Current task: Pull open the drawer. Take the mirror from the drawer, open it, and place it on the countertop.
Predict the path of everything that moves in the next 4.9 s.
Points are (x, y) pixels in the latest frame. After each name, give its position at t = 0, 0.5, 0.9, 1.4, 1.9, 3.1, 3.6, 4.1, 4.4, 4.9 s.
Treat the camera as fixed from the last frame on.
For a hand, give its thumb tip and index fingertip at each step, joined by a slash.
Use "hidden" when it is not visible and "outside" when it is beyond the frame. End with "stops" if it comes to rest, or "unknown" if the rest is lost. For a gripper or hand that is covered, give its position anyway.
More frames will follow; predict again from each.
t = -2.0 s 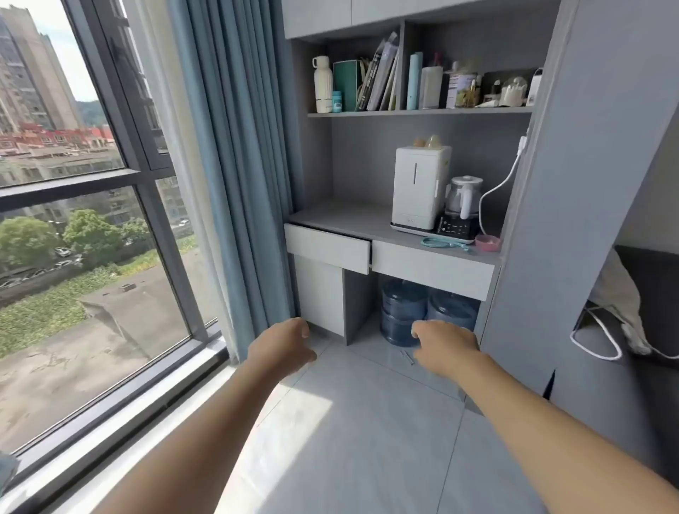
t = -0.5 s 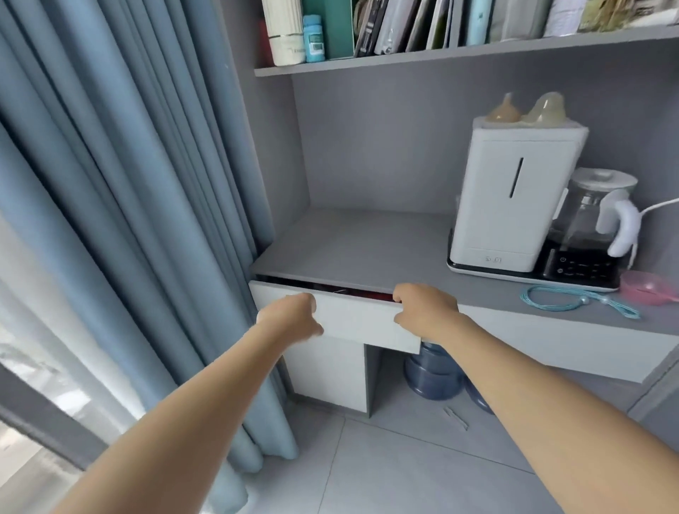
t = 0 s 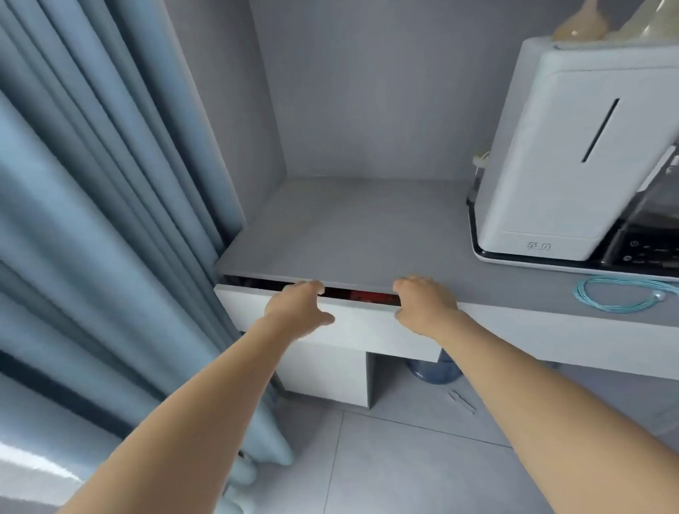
white-fronted drawer: (339, 322) (338, 323) (329, 344) (321, 386) (313, 414) (308, 416) stops
folding compact mirror: hidden hidden (287, 361) (287, 361) (287, 361) (287, 361) (294, 361) (299, 351) (315, 294) (385, 218)
left hand: (332, 314)/(322, 285) (314, 324)/(314, 293) (310, 352)/(308, 316) (302, 408)/(295, 356) (297, 435)/(286, 382) (282, 349)/(277, 336) (284, 361)/(286, 341) (276, 355)/(284, 334) (285, 306)/(293, 281) (363, 232)/(359, 211)
right hand: (409, 304)/(402, 294) (385, 324)/(377, 305) (377, 350)/(374, 326) (366, 404)/(365, 369) (352, 427)/(360, 392) (311, 363)/(320, 336) (309, 376)/(318, 342) (307, 349)/(320, 336) (331, 293)/(345, 276) (387, 225)/(407, 198)

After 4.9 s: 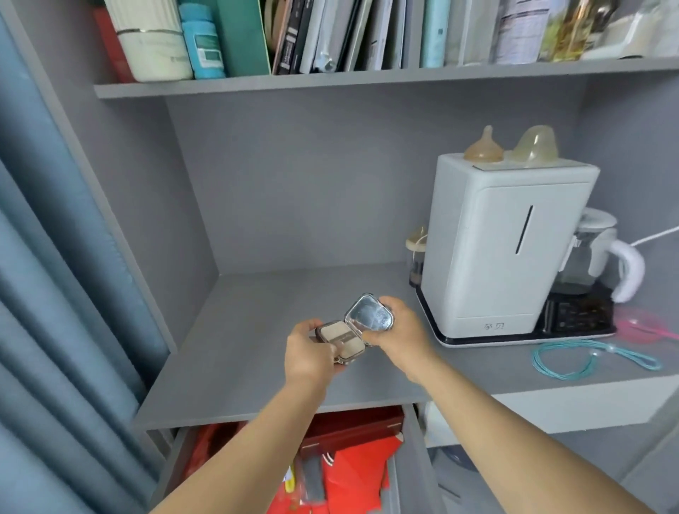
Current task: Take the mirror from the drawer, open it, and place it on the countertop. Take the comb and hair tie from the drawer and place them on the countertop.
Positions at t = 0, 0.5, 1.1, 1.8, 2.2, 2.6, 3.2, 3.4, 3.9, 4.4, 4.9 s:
folding compact mirror: (354, 327) (360, 294) (361, 309) (360, 307) (360, 301) stops
light blue comb: outside outside outside outside outside outside outside outside outside outside (233, 463)
cream hair tie: outside outside outside outside outside outside outside outside outside (338, 486) (359, 454)
left hand: (336, 350)/(325, 324) (367, 309)/(345, 298) (374, 320)/(348, 308) (346, 303)/(327, 298) (303, 332)/(283, 330) (274, 461)/(255, 448) outside outside outside outside (218, 463)/(223, 458)
right hand: (360, 337)/(373, 303) (361, 291)/(371, 268) (360, 303)/(366, 282) (355, 282)/(358, 266) (337, 315)/(341, 301) (331, 433)/(337, 409) outside/(336, 494) outside/(335, 513) outside (340, 491)/(342, 476) (358, 427)/(351, 406)

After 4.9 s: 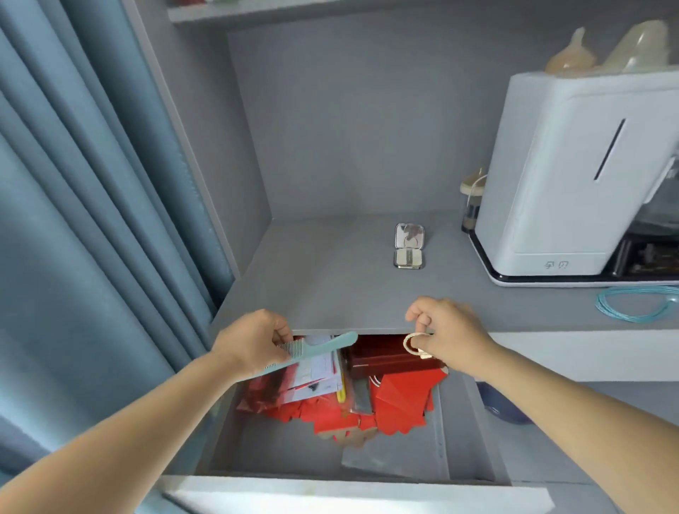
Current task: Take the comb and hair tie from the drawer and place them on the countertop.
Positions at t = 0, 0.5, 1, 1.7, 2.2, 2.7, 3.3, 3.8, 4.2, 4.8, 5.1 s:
light blue comb: (299, 354) (296, 281) (288, 251) (304, 241) (312, 275) stops
cream hair tie: (418, 346) (417, 280) (393, 250) (372, 241) (371, 265) (373, 262) (369, 262) stops
left hand: (286, 353)/(291, 349) (274, 270)/(291, 263) (268, 232)/(292, 234) (294, 237)/(309, 234) (299, 269)/(314, 265) (304, 270)/(318, 265) (307, 270)/(320, 261) (319, 258)/(320, 247) (323, 225)/(314, 213) (324, 244)/(305, 222) (326, 290)/(299, 257)
right hand: (411, 337)/(405, 319) (416, 267)/(400, 252) (400, 234)/(379, 223) (377, 229)/(364, 217) (373, 257)/(362, 246) (372, 246)/(361, 236) (366, 247)/(355, 239) (361, 244)/(358, 235) (356, 224)/(360, 211) (371, 244)/(377, 225) (383, 286)/(393, 260)

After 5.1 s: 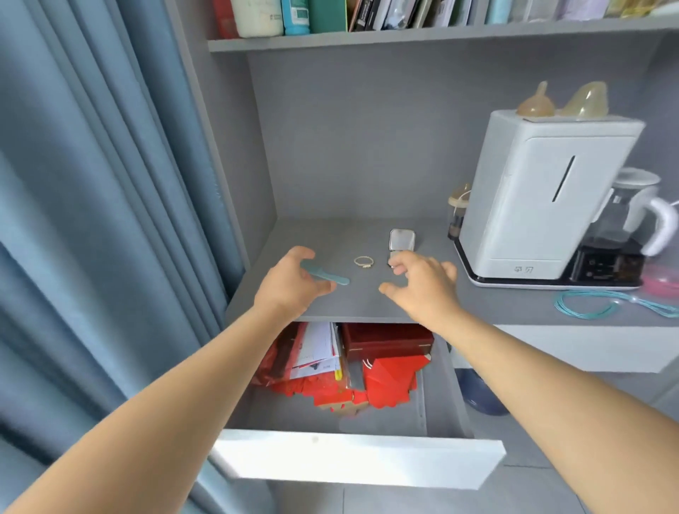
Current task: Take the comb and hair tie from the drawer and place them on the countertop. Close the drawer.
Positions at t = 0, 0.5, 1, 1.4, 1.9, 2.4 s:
white-fronted drawer: (352, 459) (352, 459) (343, 459) (347, 410) (352, 358) (352, 339)
left hand: (336, 279)/(315, 252) (305, 388)/(241, 399) (326, 410)/(250, 431) (333, 369)/(264, 386) (348, 335)/(284, 330) (350, 317)/(289, 306)
right hand: (381, 278)/(390, 259) (425, 390)/(468, 384) (388, 434)/(453, 425) (381, 384)/(439, 372) (382, 341)/(429, 325) (379, 326)/(426, 307)

